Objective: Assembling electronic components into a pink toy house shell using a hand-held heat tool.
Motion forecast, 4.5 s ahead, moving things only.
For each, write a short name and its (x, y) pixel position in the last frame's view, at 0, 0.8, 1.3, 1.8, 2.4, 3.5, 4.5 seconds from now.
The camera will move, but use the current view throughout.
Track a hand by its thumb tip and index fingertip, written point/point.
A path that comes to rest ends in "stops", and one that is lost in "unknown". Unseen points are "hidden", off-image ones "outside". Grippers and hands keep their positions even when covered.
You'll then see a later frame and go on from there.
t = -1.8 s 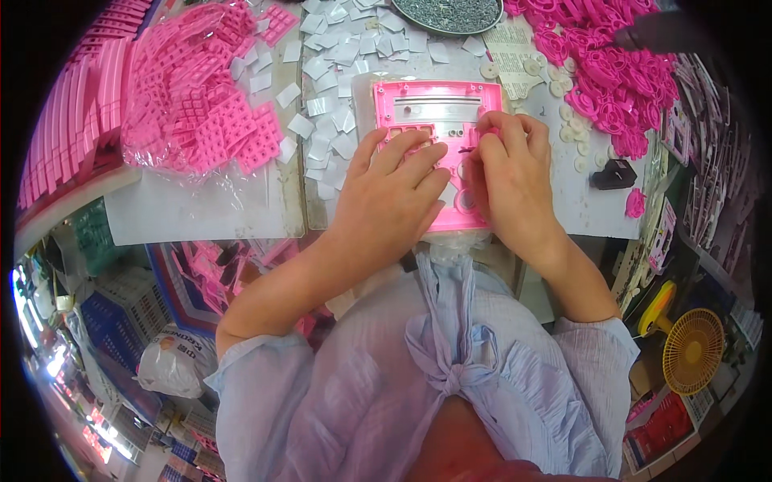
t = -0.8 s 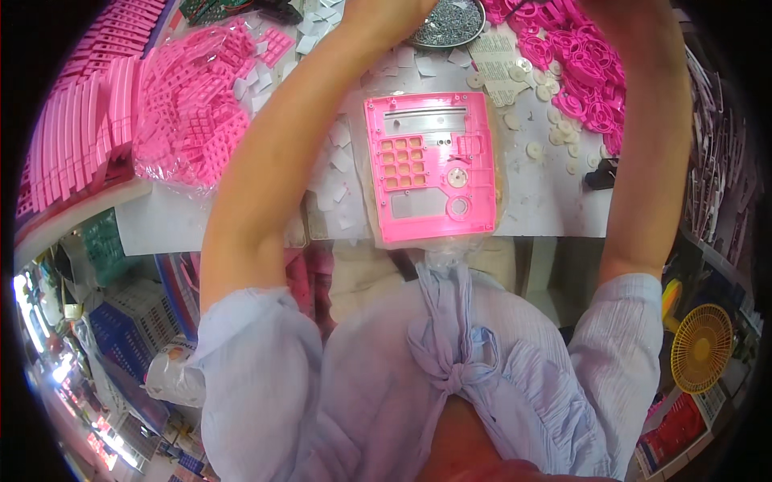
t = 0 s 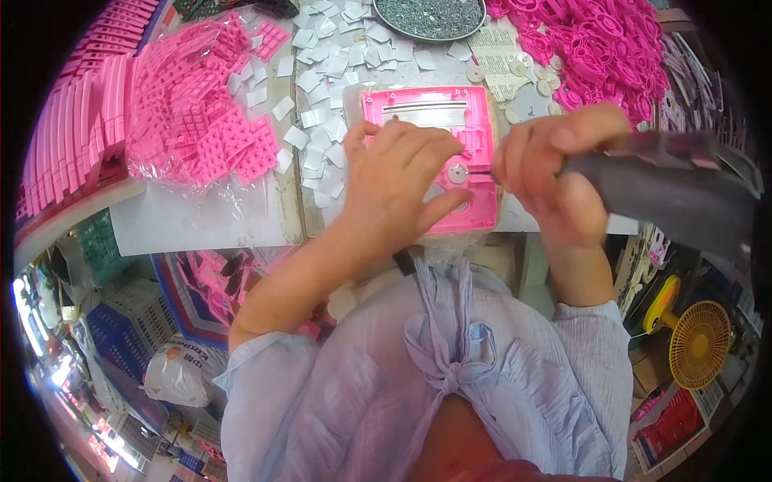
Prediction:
grey electric screwdriver: (639, 193) (669, 82) (644, 7) stops
pink keypad button sheet: (269, 40) (269, 40) (306, 20) (414, 180) (400, 162) stops
brown circuit board with wires: hidden hidden hidden hidden hidden outside (326, 128)
left hand: (455, 183)/(458, 168) (371, 77)/(369, 58) (294, 28)/(291, 17) (377, 185)/(367, 155) (381, 217)/(389, 193) outside (315, 146)/(331, 123)
right hand: (555, 187)/(553, 124) (628, 71)/(591, 9) unknown

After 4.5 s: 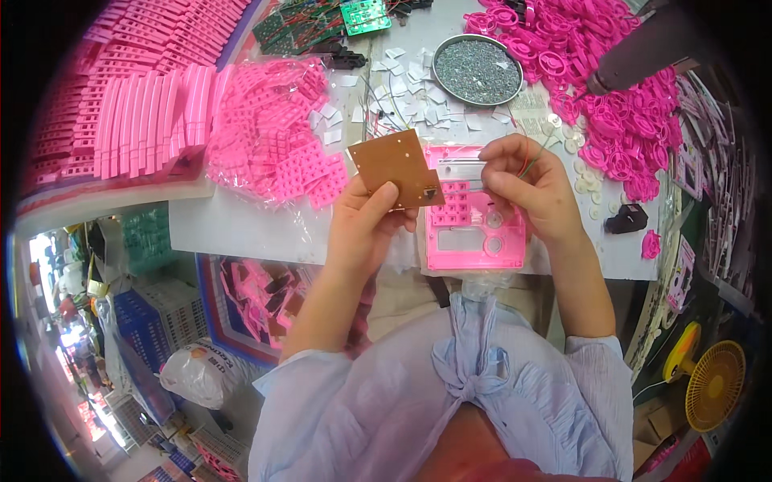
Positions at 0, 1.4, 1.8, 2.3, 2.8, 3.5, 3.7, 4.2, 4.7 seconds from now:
grey electric screwdriver: (649, 51) (649, 51) (649, 51) (649, 51) (651, 71) (651, 110) (637, 197) (611, 222) (610, 157)
brown circuit board with wires: (396, 170) (467, 206) (459, 202) (457, 200) stops
left hand: (384, 183)/(397, 167) (438, 310)/(444, 254) (422, 255)/(419, 220) (455, 270)/(455, 222) (490, 79)/(483, 73) (485, 71)/(483, 73) (477, 212)/(482, 207) (468, 240)/(465, 235) (450, 227)/(454, 221)
right hand: (489, 169)/(481, 155) (470, 199)/(457, 181) (459, 198)/(463, 171) (466, 251)/(462, 202) unknown

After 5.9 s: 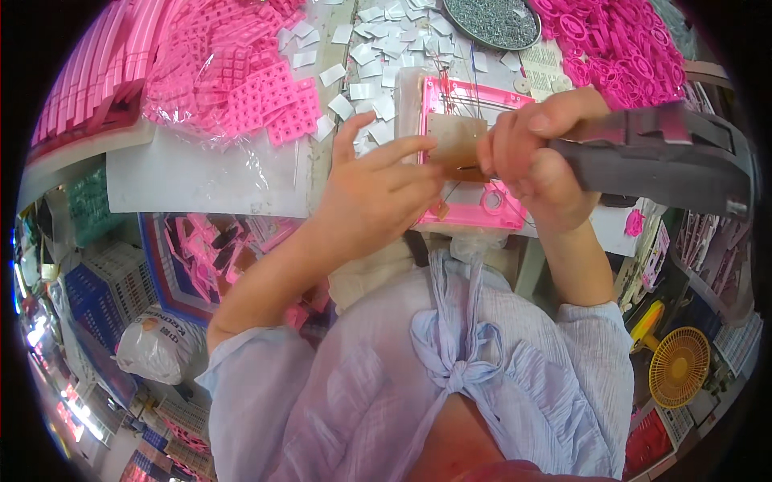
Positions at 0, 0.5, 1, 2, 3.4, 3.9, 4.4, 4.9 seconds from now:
grey electric screwdriver: (639, 163) (618, 174) (647, 96) (595, 143) (575, 71) hidden hidden hidden
left hand: (425, 189)/(427, 184) (401, 198)/(411, 186) (419, 176)/(402, 170) (416, 173)/(429, 141) (424, 226)/(425, 203) (437, 181)/(441, 172) (437, 182)/(437, 175) (433, 183)/(432, 173)
right hand: (529, 172)/(539, 119) (496, 171)/(514, 126) (588, 74)/(585, 23) (440, 156)/(461, 121) (428, 86)/(440, 64) (456, 183)/(438, 120) (461, 159)/(454, 150) (465, 164)/(460, 155)

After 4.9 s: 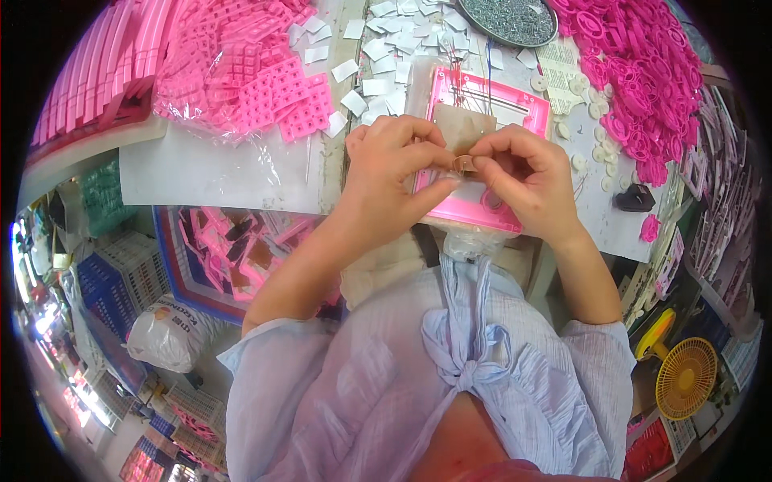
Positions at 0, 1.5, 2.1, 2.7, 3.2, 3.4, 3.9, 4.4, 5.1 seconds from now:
left hand: (446, 181)/(445, 172) (444, 177)/(446, 166) (443, 166)/(443, 154) (445, 179)/(443, 165) (390, 138)/(377, 97) (393, 209)/(386, 200) (444, 132)/(441, 127) (466, 180)/(471, 167) (468, 227)/(476, 219)
right hand: (479, 163)/(475, 154) (470, 178)/(468, 166) (459, 194)/(461, 181) (461, 204)/(459, 188) (475, 216)/(463, 194) (464, 206)/(455, 183) (456, 229)/(442, 188) (507, 197)/(510, 183) (506, 229)/(517, 222)

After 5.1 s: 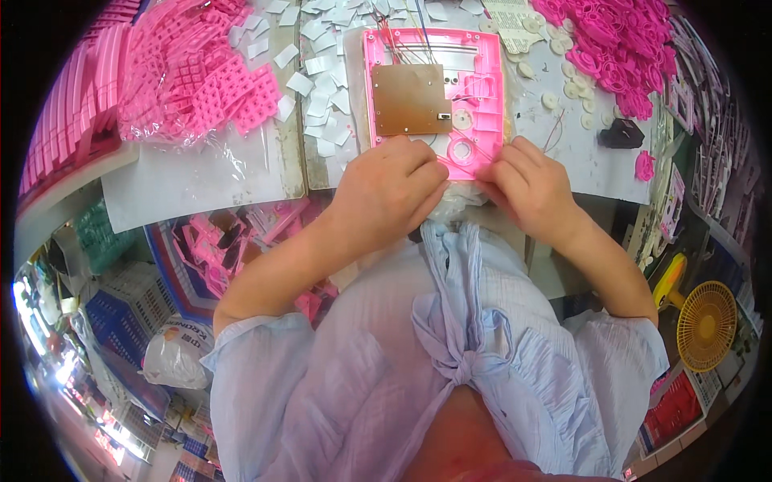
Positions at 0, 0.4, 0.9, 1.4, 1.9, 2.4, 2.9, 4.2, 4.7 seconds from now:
left hand: (439, 186)/(444, 175) (446, 199)/(474, 179) (444, 208)/(475, 180) (355, 23)/(345, 24) (380, 32)/(372, 23) (425, 49)/(429, 38) (421, 61)/(431, 39) (393, 94)/(400, 88) (440, 74)/(439, 68)
right hand: (483, 182)/(492, 172) (497, 209)/(486, 170) (418, 56)/(440, 54) (415, 54)/(427, 56) (423, 108)/(421, 95) (467, 59)/(454, 26) (457, 43)/(455, 26) (468, 92)/(465, 83) (468, 118)/(477, 118)

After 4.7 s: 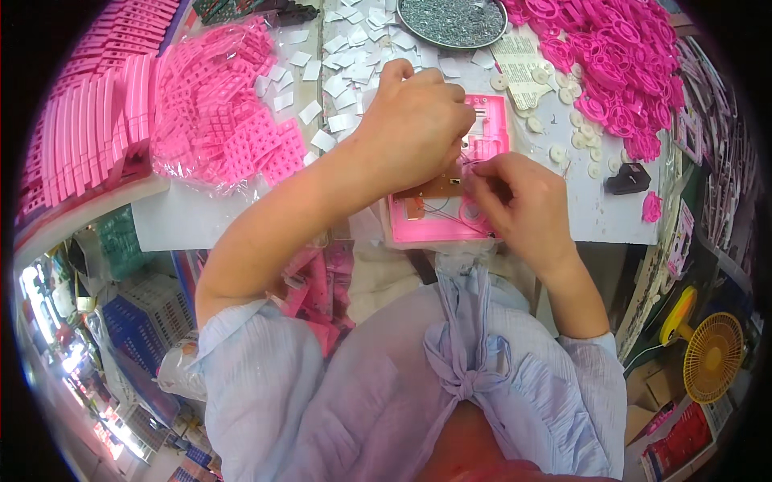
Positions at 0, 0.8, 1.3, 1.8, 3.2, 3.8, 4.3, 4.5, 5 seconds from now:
black plastic part: hidden hidden hidden hidden hidden hidden hidden outside (547, 175)
left hand: (453, 135)/(452, 130) (454, 130)/(440, 121) (451, 127)/(443, 121) (449, 123)/(441, 117) (422, 131)/(418, 119) (422, 166)/(425, 155) (414, 160)/(411, 150) (409, 150)/(405, 141) (407, 149)/(406, 138)
right hand: (477, 181)/(486, 180) (476, 143)/(477, 132) (490, 162)/(476, 147) (488, 155)/(474, 139) (442, 134)/(440, 109) (555, 11)/outside outside outside (561, 191)/(566, 138)

